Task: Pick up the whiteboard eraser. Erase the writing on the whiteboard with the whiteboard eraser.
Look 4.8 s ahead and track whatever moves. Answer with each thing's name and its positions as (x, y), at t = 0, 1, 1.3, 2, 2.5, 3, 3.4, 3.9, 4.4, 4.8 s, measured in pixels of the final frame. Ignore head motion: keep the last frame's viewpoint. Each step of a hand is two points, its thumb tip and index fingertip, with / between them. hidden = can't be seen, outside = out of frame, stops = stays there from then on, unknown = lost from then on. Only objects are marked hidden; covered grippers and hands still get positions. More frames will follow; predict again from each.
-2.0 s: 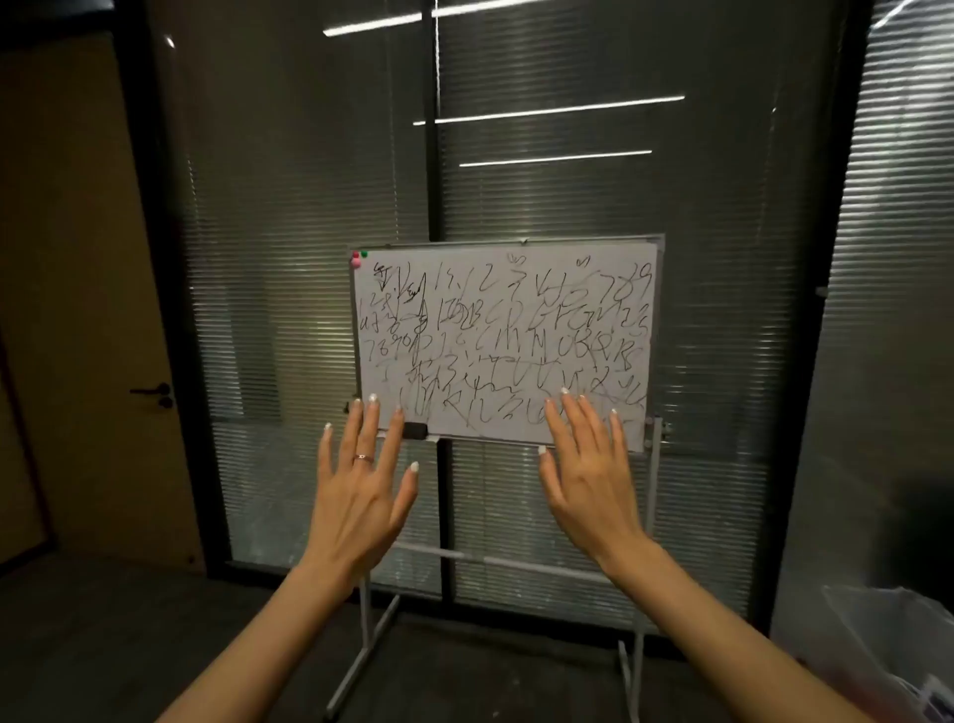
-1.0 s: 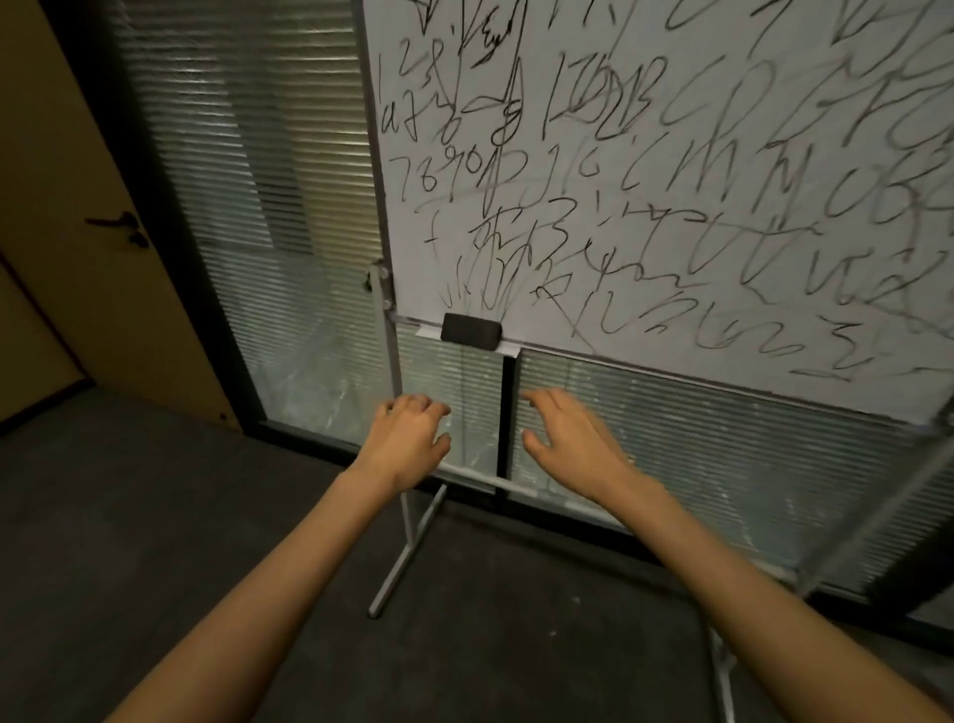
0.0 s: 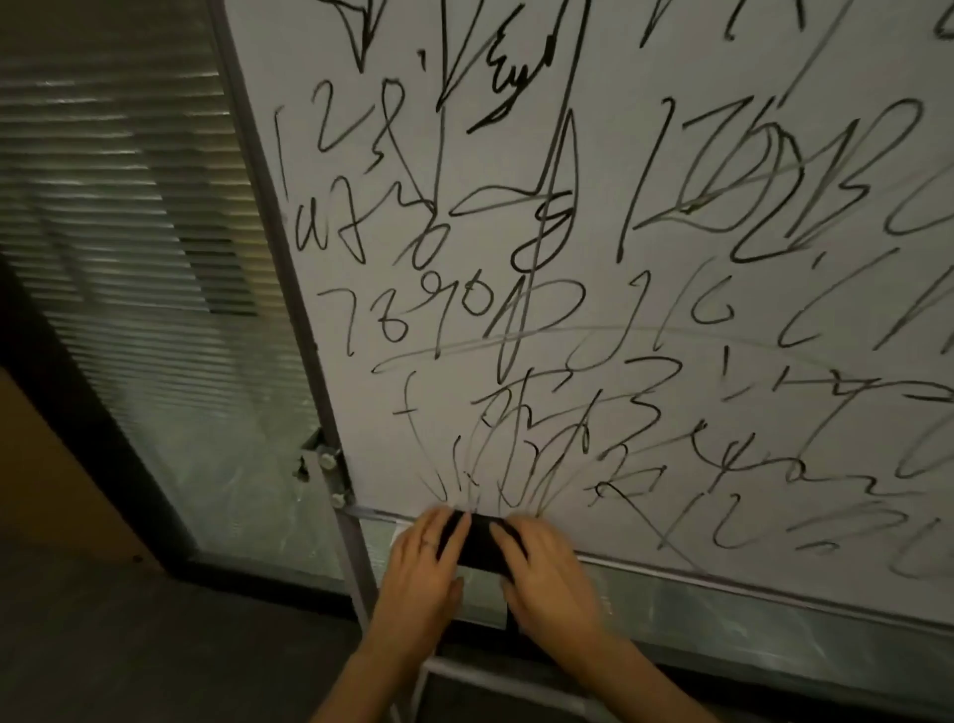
black whiteboard eraser: (483, 543) (423, 500) (349, 368) outside (353, 58) outside outside (376, 88) (351, 172) (348, 50)
left hand: (460, 620)/(464, 521) (431, 516)/(429, 466) (368, 397)/(359, 335) (250, 3)/outside (268, 27)/outside (289, 57)/outside (302, 52)/outside (299, 66)/outside (279, 89)/(263, 6) outside
right hand: (505, 619)/(493, 536) (438, 505)/(436, 477) (356, 379)/(346, 344) (371, 18)/outside (367, 88)/(324, 6) (377, 32)/outside outside (394, 106)/(361, 48) (369, 179)/(333, 145) (367, 86)/(349, 12)

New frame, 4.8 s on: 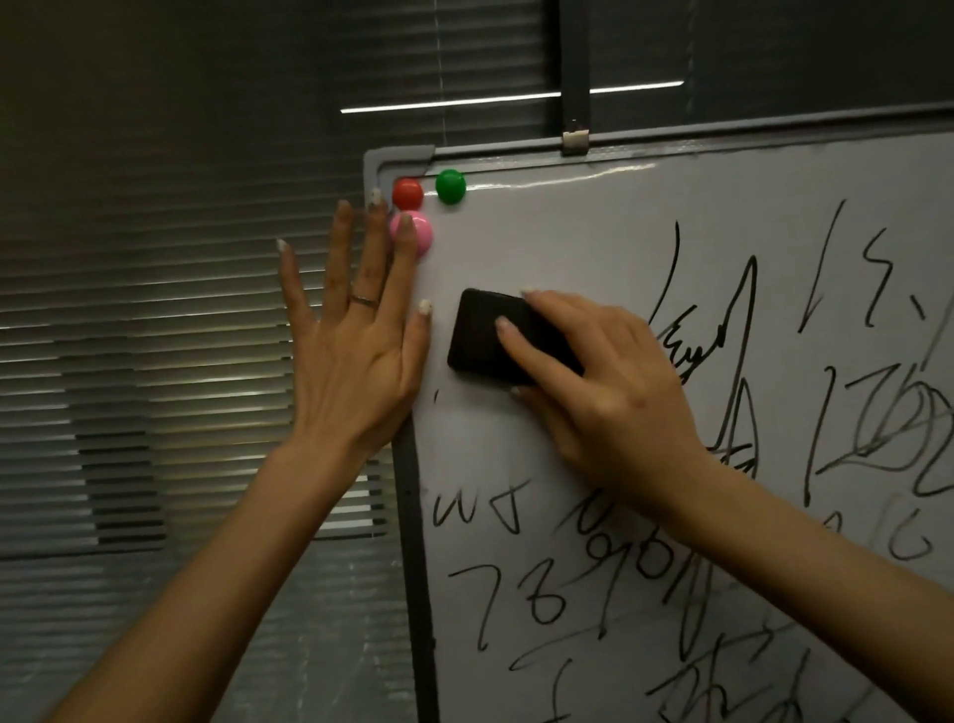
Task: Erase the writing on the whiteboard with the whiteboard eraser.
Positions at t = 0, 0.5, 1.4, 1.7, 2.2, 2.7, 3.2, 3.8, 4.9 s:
black whiteboard eraser: (517, 340) (500, 444) (610, 360) (655, 301) (608, 376) (723, 267) (596, 395) (499, 597) (605, 507)
left hand: (427, 292)/(393, 207) (434, 314)/(418, 232) (463, 353)/(446, 284) (470, 354)/(453, 288) (465, 358)/(444, 284) (475, 362)/(455, 286) (462, 357)/(451, 286) (451, 373)/(444, 301) (487, 454)/(448, 375)
right hand: (527, 365)/(520, 310) (510, 444)/(474, 415) (615, 377)/(604, 328) (670, 322)/(644, 275) (617, 391)/(602, 348) (716, 298)/(736, 241) (602, 408)/(592, 365) (499, 610)/(469, 581) (616, 501)/(585, 478)

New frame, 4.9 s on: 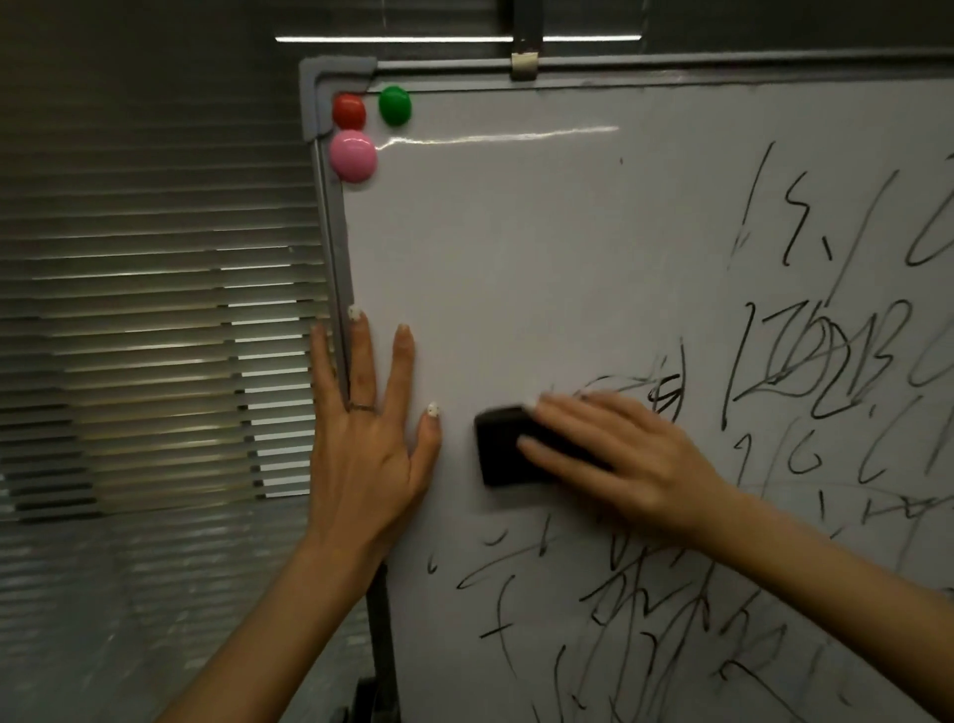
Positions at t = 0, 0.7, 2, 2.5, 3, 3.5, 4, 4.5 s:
black whiteboard eraser: (546, 443) (540, 509) (673, 301) (647, 429) (477, 511) (486, 598) (526, 568) (642, 468)
left hand: (431, 395)/(389, 313) (444, 414)/(418, 339) (448, 433)/(420, 353) (442, 431)/(418, 354) (428, 446)/(422, 365) (442, 468)/(435, 393) (440, 465)/(422, 386) (451, 466)/(432, 385)
right hand: (556, 438)/(527, 415) (547, 511)/(516, 491) (671, 320)/(686, 262) (649, 428)/(629, 393) (479, 513)/(452, 482) (495, 600)/(456, 586) (531, 568)/(504, 542) (649, 463)/(631, 435)

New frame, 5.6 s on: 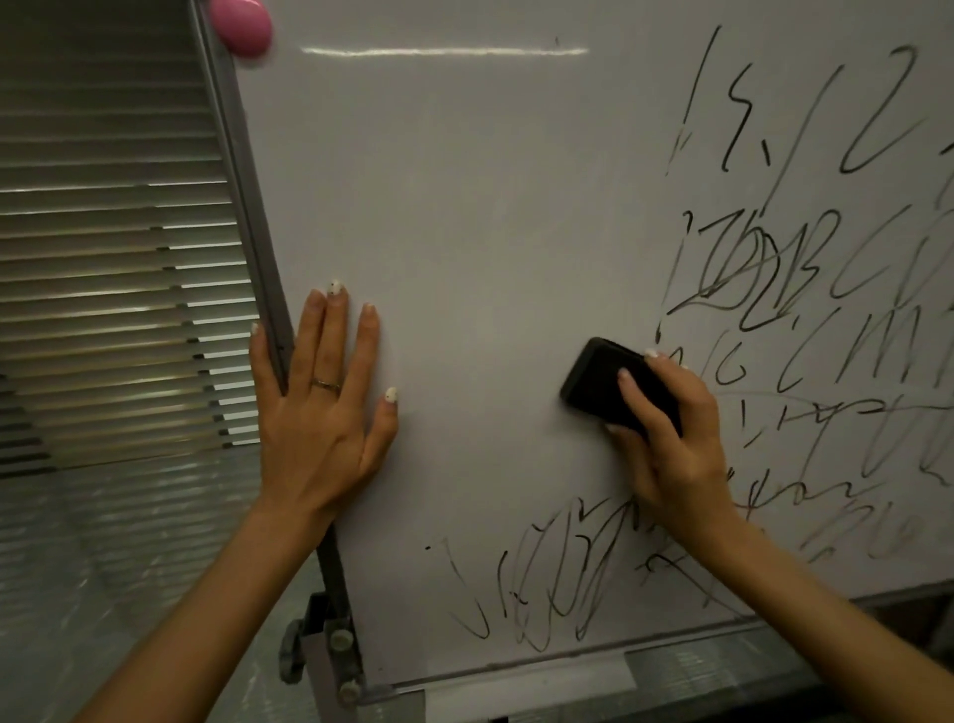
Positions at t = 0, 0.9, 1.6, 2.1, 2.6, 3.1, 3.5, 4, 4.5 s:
black whiteboard eraser: (625, 392) (489, 470) (485, 555) (483, 541) (525, 559) (567, 593) (632, 441) (600, 607) (459, 618)
left hand: (389, 371)/(357, 295) (384, 372)/(349, 298) (391, 513)/(369, 448) (388, 517)/(365, 449) (384, 517)/(363, 448) (383, 518)/(364, 447) (387, 519)/(365, 447) (390, 519)/(368, 450) (384, 525)/(362, 454)
right hand: (619, 407)/(628, 365) (490, 480)/(466, 448) (483, 563)/(453, 541) (484, 547)/(456, 523) (528, 560)/(495, 544) (577, 593)/(536, 586) (640, 439)/(613, 418) (604, 619)/(564, 599) (451, 634)/(422, 613)

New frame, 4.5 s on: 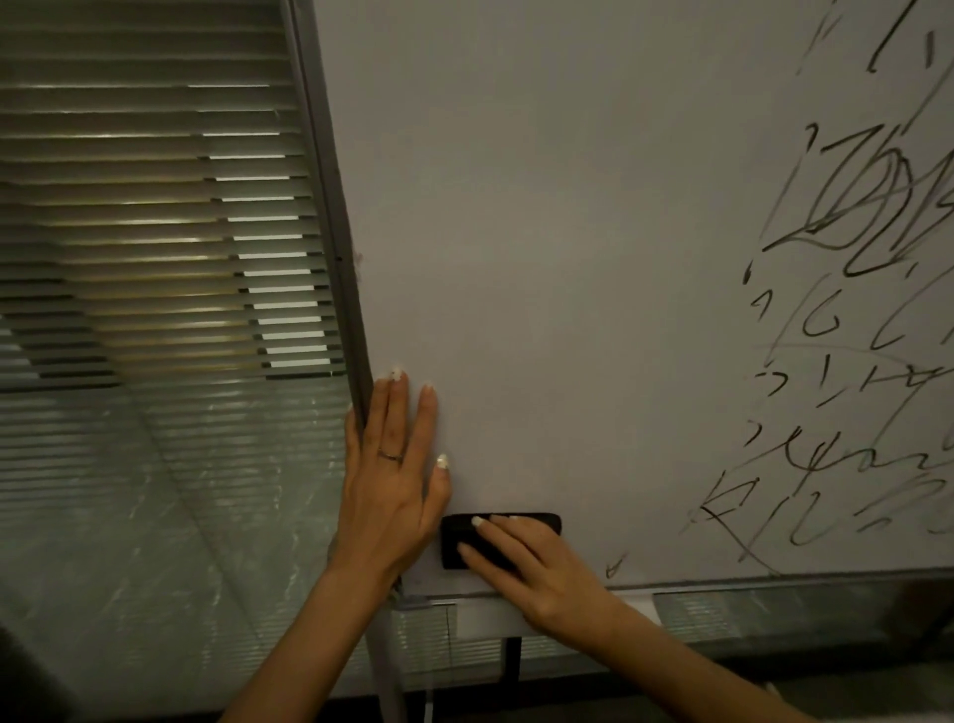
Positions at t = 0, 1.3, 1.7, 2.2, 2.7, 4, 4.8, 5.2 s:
black whiteboard eraser: (501, 541) (604, 578) (550, 582) (630, 511) (885, 93) outside (866, 49) outside
left hand: (438, 447)/(422, 375) (445, 443)/(426, 376) (446, 447)/(427, 379) (457, 442)/(424, 377) outside outside outside outside
right hand: (492, 554)/(466, 532) (612, 611)/(565, 564) (562, 640)/(516, 592) (632, 520)/(596, 502) (852, 134)/(906, 36) outside (850, 99)/(890, 3) outside

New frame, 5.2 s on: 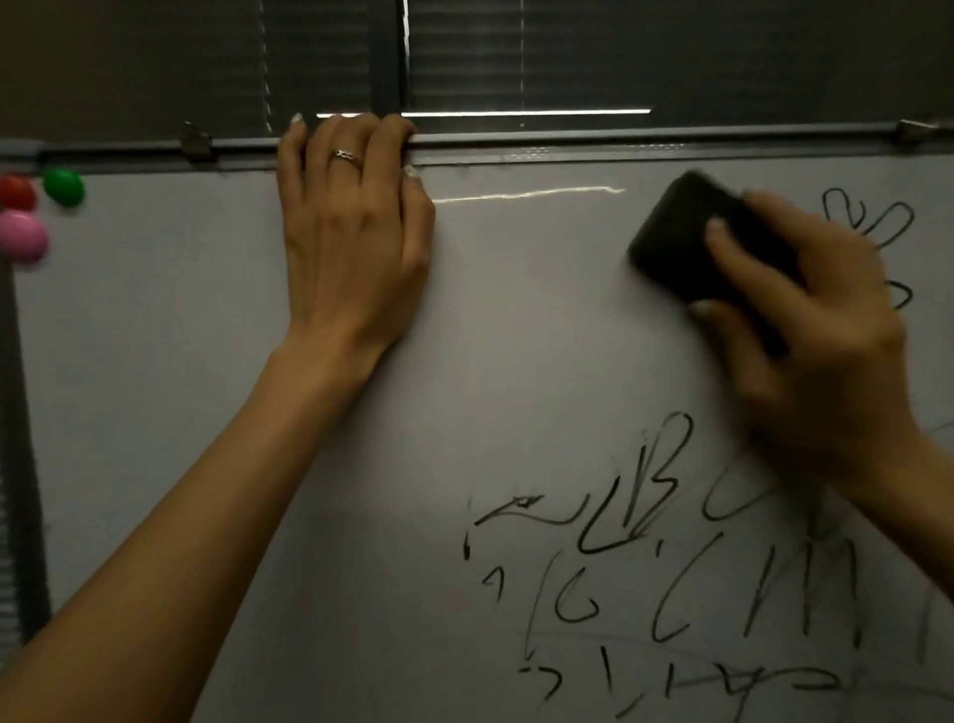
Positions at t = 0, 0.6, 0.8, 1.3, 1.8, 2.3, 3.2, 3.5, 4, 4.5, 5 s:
black whiteboard eraser: (718, 256) (656, 413) (794, 254) (600, 347) (537, 552) (533, 492) (682, 423) (649, 625) (728, 364) (677, 642) (642, 477)
left hand: (397, 167)/(388, 128) (397, 170)/(388, 125) (430, 192)/(406, 102) (450, 278)/(445, 187) (431, 324)/(442, 237) (426, 324)/(432, 238) (429, 324)/(436, 239) (431, 322)/(441, 239) (434, 325)/(440, 242) (427, 322)/(437, 241) (410, 477)/(402, 398)
right hand: (708, 289)/(730, 217) (659, 425)/(628, 379) (770, 292)/(785, 215) (597, 378)/(599, 318) (544, 558)/(503, 525) (546, 515)/(533, 466) (678, 461)/(689, 405) (654, 641)/(609, 605) (722, 396)/(727, 338) (682, 654)/(644, 616) (651, 507)/(658, 447)

